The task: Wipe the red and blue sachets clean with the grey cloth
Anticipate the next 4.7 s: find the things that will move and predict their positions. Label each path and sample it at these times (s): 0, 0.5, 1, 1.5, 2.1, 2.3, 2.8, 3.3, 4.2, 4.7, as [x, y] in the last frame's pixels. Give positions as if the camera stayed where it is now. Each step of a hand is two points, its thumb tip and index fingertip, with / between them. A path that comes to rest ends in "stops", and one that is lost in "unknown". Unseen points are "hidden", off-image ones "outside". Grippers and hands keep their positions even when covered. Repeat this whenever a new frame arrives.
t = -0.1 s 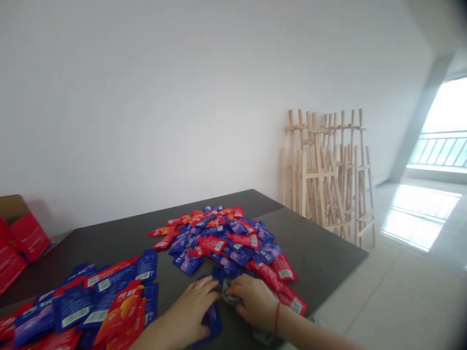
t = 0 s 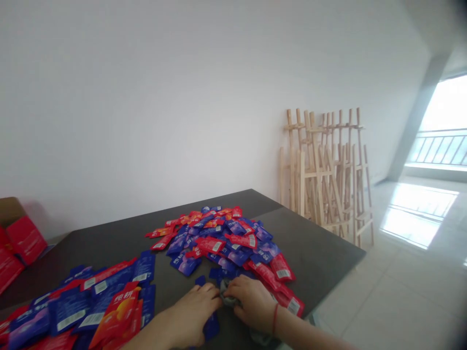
grey cloth: [238, 302] [237, 304] [235, 303] [216, 299] [215, 313] [207, 305] [209, 314] [224, 295] stops
blue sachet: [209, 315] [202, 315] [199, 311] [197, 312] [193, 310] [193, 315] [195, 312] [202, 314] [87, 303] [72, 329]
left hand: [199, 340]/[224, 310] [213, 298]/[212, 306] [176, 336]/[197, 322] [196, 340]/[194, 285] [201, 343]/[189, 286] [202, 348]/[191, 285] outside/[194, 287] outside/[197, 287] [86, 311]/[105, 285] [198, 262]/[187, 253]
right hand: [235, 309]/[222, 300] [236, 310]/[222, 299] [239, 314]/[222, 304] [211, 317]/[200, 307] [212, 346]/[204, 335] [206, 336]/[200, 323] [214, 348]/[200, 340] [225, 306]/[209, 298] stops

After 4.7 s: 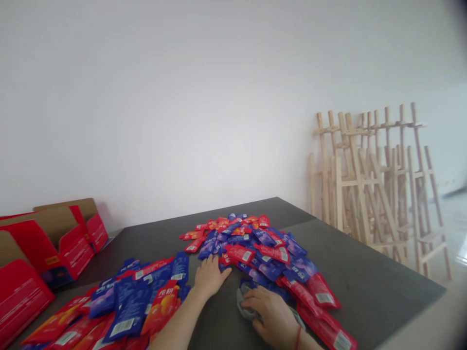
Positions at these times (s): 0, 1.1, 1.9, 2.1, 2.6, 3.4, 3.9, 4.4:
grey cloth: [252, 306] [246, 319] [249, 320] [243, 315] [237, 332] [259, 322] [261, 311] [259, 314]
blue sachet: [212, 266] [239, 341] [239, 338] [237, 337] [233, 331] [235, 336] [235, 337] [238, 318]
left hand: [227, 268]/[216, 257] outside/[232, 302] outside/[230, 297] outside/[224, 295] outside/[224, 295] outside/[226, 297] outside/[243, 320] [222, 325]/[238, 325]
right hand: [257, 325]/[240, 312] [246, 344]/[233, 333] outside/[239, 341] [235, 326]/[230, 321] outside [271, 346]/[245, 330] [265, 316]/[249, 303] [264, 326]/[246, 312]

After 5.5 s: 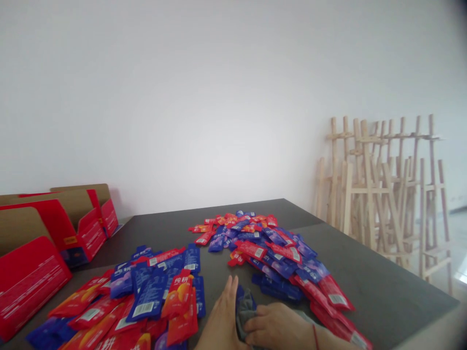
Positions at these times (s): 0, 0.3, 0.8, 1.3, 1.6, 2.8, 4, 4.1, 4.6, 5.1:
grey cloth: [250, 317] [258, 305] [252, 315] [265, 304] [251, 316] [254, 321] [267, 304] [270, 306] [265, 305] [265, 303]
blue sachet: [242, 310] [247, 321] [242, 316] [249, 324] [241, 313] [241, 314] [255, 319] [250, 311] [193, 293] [202, 290]
left hand: outside/[234, 281] outside/[235, 282] outside/[235, 282] outside/[232, 280] outside/[235, 280] outside/[233, 282] outside/[249, 289] [267, 348]/[254, 291] [186, 328]/[200, 286] [218, 253]/[215, 246]
right hand: outside [258, 324]/[246, 314] [255, 339]/[248, 333] [241, 313]/[239, 307] outside [263, 349]/[246, 338] [271, 321]/[253, 307] [271, 321]/[253, 306] [269, 323]/[251, 304] [265, 325]/[251, 306]

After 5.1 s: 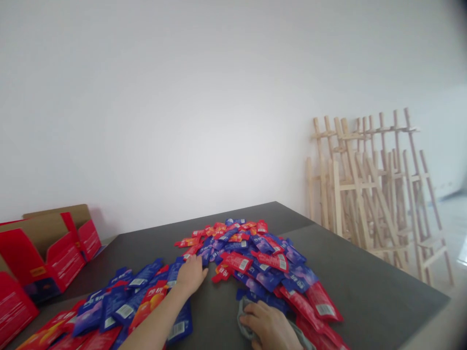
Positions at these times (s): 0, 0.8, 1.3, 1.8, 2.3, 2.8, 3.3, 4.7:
grey cloth: [252, 322] [253, 321] [261, 327] [244, 327] [255, 322] [241, 340] [239, 321] [256, 343]
blue sachet: [204, 256] [218, 306] [226, 333] [227, 312] [228, 313] [223, 337] [229, 346] [230, 347]
left hand: [204, 269]/[201, 261] [205, 343]/[216, 318] outside/[224, 324] outside/[226, 316] outside/[232, 342] outside/[218, 310] outside/[215, 308] outside/[219, 314]
right hand: [253, 348]/[238, 326] [260, 342]/[239, 323] [258, 331]/[245, 318] [238, 340]/[225, 331] [252, 327]/[232, 313] outside [225, 333]/[222, 322] outside

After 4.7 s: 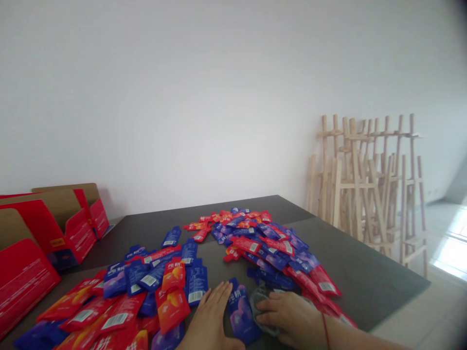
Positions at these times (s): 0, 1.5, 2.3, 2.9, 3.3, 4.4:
grey cloth: [264, 310] [253, 303] [261, 299] [257, 299] [256, 299] [259, 302]
blue sachet: [242, 312] [238, 313] [243, 307] [204, 283] [194, 285] [167, 290]
red sachet: [201, 234] [201, 234] [201, 234] [201, 234] [201, 234] [231, 301]
left hand: outside/[229, 288] outside/[227, 284] [251, 336]/[237, 286] [194, 291]/[208, 272] unknown
right hand: [273, 342]/[254, 329] [244, 317]/[236, 308] [262, 312]/[248, 303] [260, 316]/[244, 300] [257, 321]/[243, 302] [262, 312]/[246, 300]

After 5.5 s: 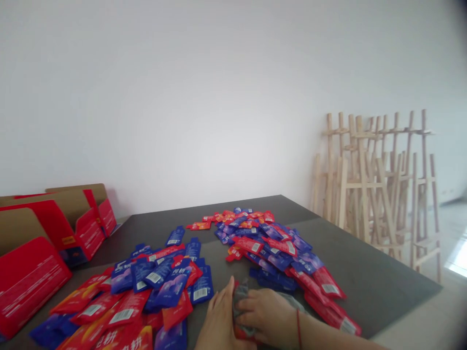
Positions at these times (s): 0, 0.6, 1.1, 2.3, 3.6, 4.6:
grey cloth: [250, 310] [255, 304] [256, 299] [266, 316] [265, 321] [256, 311]
left hand: [244, 349]/[231, 282] outside/[232, 280] outside/[232, 281] [229, 321]/[237, 291] outside/[238, 290] outside/[237, 284]
right hand: [246, 339]/[238, 329] [240, 331]/[237, 322] [247, 311]/[236, 304] [273, 344]/[253, 333] [268, 344]/[252, 337] [254, 338]/[247, 331]

